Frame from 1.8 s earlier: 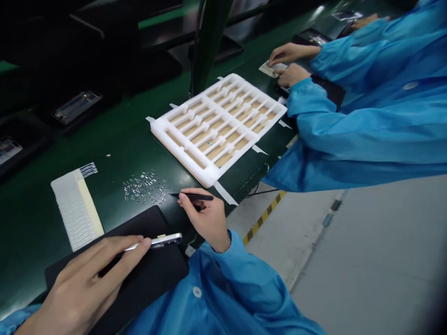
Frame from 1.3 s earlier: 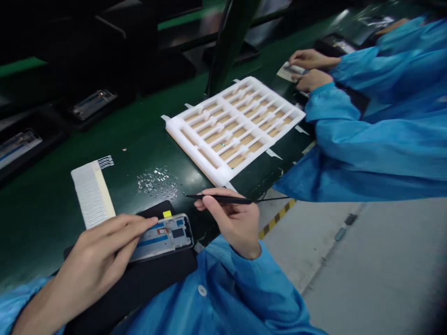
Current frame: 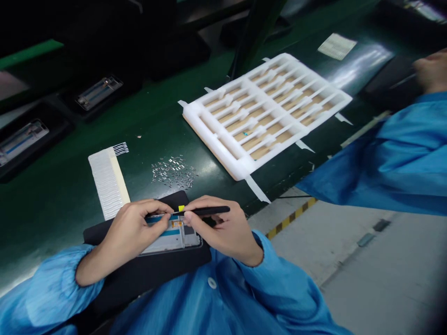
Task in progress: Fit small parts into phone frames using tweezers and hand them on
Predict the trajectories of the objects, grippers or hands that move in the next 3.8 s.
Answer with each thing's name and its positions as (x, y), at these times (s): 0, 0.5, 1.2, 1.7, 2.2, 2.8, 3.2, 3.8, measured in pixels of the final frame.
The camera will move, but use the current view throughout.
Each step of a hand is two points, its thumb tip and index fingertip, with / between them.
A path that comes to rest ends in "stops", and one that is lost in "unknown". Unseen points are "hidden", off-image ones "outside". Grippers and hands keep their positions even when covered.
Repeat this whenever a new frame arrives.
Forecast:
black tweezers: (203, 211) (205, 216) (200, 222) (228, 210) (238, 235) (198, 227) (193, 225) (197, 218)
left hand: (169, 215)/(175, 214) (171, 213)/(175, 213) (161, 218)/(162, 210) (122, 154)/(119, 158) (138, 201)/(140, 195) (153, 225)/(156, 218) (156, 229)/(169, 218) (160, 229)/(172, 216)
right hand: (187, 214)/(183, 213) (189, 215)/(183, 214) (187, 220)/(179, 218) (209, 208)/(202, 206) (216, 225)/(200, 219) (202, 217)/(185, 216) (198, 212)/(183, 211) (194, 226)/(187, 209)

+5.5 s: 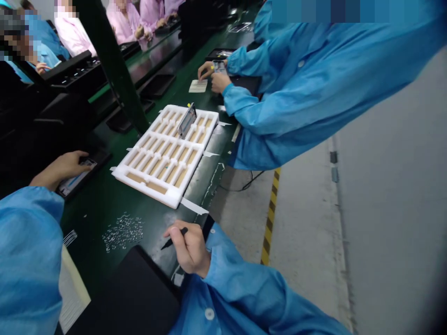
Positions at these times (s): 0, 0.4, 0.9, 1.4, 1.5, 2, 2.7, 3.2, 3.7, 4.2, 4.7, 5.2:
black tweezers: (175, 238) (184, 222) (179, 227) (164, 223) (158, 229) (159, 231) (153, 256) (145, 265) (146, 263) (144, 272) (145, 278) (163, 244)
phone frame with blue strips: (77, 175) (74, 187) stops
phone frame with blue strips: (187, 122) (186, 118) (161, 123) (119, 285) (119, 293) (121, 300) (131, 304) (134, 305) (136, 302) (135, 304) (131, 309) (130, 308)
left hand: (101, 152)/(96, 147) (189, 124)/(184, 116) (144, 124)/(153, 107) outside/(103, 297) outside/(108, 303) outside/(113, 307) (120, 286)/(134, 272) (124, 285)/(136, 272) (128, 282)/(136, 276) (129, 280)/(136, 275) (120, 295)/(126, 285) (68, 248)/(73, 247)
right hand: (173, 228)/(163, 240) (177, 219)/(171, 234) (179, 216)/(168, 227) (151, 229)/(153, 227) (148, 233)/(148, 231) (147, 235)/(149, 231) (140, 266)/(138, 266) (135, 277)/(133, 276) (135, 274)/(132, 275) (136, 278)/(126, 280) (138, 282)/(124, 287) (154, 246)/(149, 249)

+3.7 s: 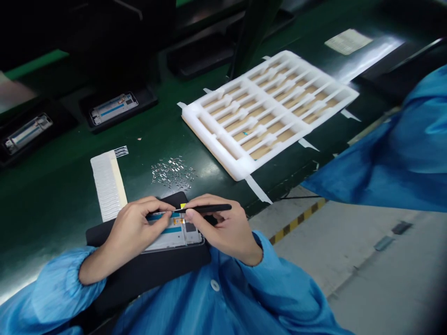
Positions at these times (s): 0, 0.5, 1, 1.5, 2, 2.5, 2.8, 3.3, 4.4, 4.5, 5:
black tweezers: (204, 208) (203, 215) (201, 221) (228, 201) (246, 208) (208, 244) (194, 231) (189, 227) (251, 202) (251, 204) (260, 198)
phone frame with blue strips: (168, 231) (168, 232) (167, 234) (166, 233) (166, 233) (166, 233) (168, 233) (169, 232) (160, 230) (151, 216) (150, 71)
left hand: (170, 213)/(175, 212) (171, 211)/(176, 211) (165, 219)/(168, 214) (120, 154)/(120, 157) (129, 180)/(128, 178) (162, 228)/(166, 226) (156, 227)/(159, 220) (154, 228)/(166, 218) (163, 248)/(167, 221) (156, 228)/(159, 203) (164, 62)/(154, 61)
right hand: (188, 211)/(185, 210) (189, 215)/(182, 212) (189, 220)/(180, 216) (215, 198)/(210, 197) (231, 203)/(215, 207) (183, 229)/(178, 230) (195, 214)/(185, 212) (188, 212)/(182, 210) (265, 194)/(226, 196) (268, 197)/(229, 199) (265, 187)/(231, 192)

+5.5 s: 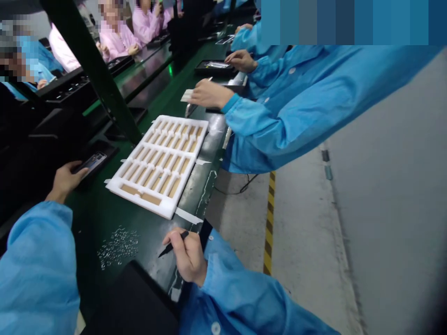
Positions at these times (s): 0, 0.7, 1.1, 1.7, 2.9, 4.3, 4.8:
black tweezers: (173, 245) (172, 248) (174, 241) (176, 233) (158, 245) (143, 291) (141, 301)
phone frame with blue strips: (91, 163) (86, 176) stops
phone frame with blue strips: (193, 102) (193, 102) (177, 130) (89, 274) outside outside outside
left hand: (90, 167)/(85, 164) (173, 156)/(165, 155) (185, 129)/(177, 126) (91, 231)/(110, 203) outside/(114, 312) (127, 311)/(134, 304) (127, 307)/(135, 303)
right hand: (174, 232)/(160, 247) (174, 233)/(161, 247) (171, 233)/(169, 249) (165, 232)/(166, 233) (145, 249)/(147, 246) (132, 301)/(129, 303) (133, 305)/(122, 311)

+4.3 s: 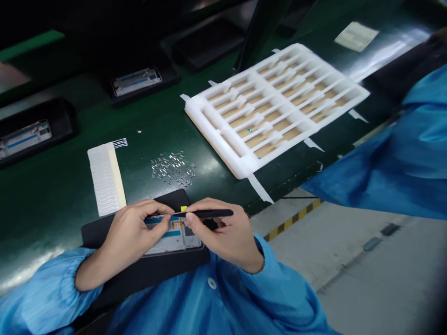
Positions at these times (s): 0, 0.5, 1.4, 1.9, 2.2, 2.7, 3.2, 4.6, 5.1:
black tweezers: (205, 214) (204, 221) (221, 218) (234, 212) (251, 236) (202, 241) (198, 229) (252, 201) (249, 197)
phone frame with blue strips: (168, 234) (167, 235) (170, 237) (170, 237) (170, 237) (167, 236) (167, 235) (154, 227) (178, 46)
left hand: (168, 217)/(174, 215) (169, 214)/(175, 215) (124, 156)/(124, 153) (121, 149)/(116, 153) (134, 189)/(139, 182) (162, 233)/(165, 220) (150, 233)/(161, 222) (146, 242)/(137, 231) (185, 57)/(155, 55)
right hand: (188, 214)/(185, 214) (189, 218)/(182, 216) (203, 217)/(195, 214) (218, 209)/(212, 206) (229, 225)/(213, 221) (199, 224)/(184, 224) (201, 216)/(184, 215) (275, 190)/(234, 192) (260, 187)/(230, 191)

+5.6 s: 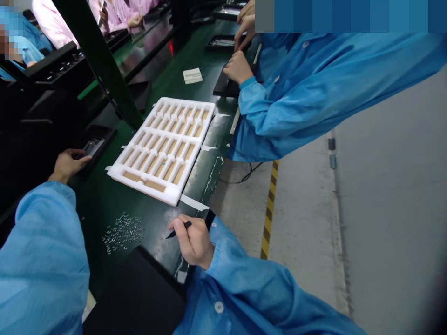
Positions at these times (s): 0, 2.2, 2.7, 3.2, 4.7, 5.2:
black tweezers: (179, 230) (172, 223) (173, 224) (176, 233) (154, 215) (152, 217)
phone frame with blue strips: (91, 150) (54, 185) stops
phone frame with blue strips: hidden hidden (162, 117) (162, 117) (132, 300) (141, 305)
right hand: (176, 220)/(167, 232) (164, 210)/(167, 220) (170, 211)/(166, 222) (177, 216)/(164, 230) (140, 223)/(146, 216) (138, 223)/(146, 217)

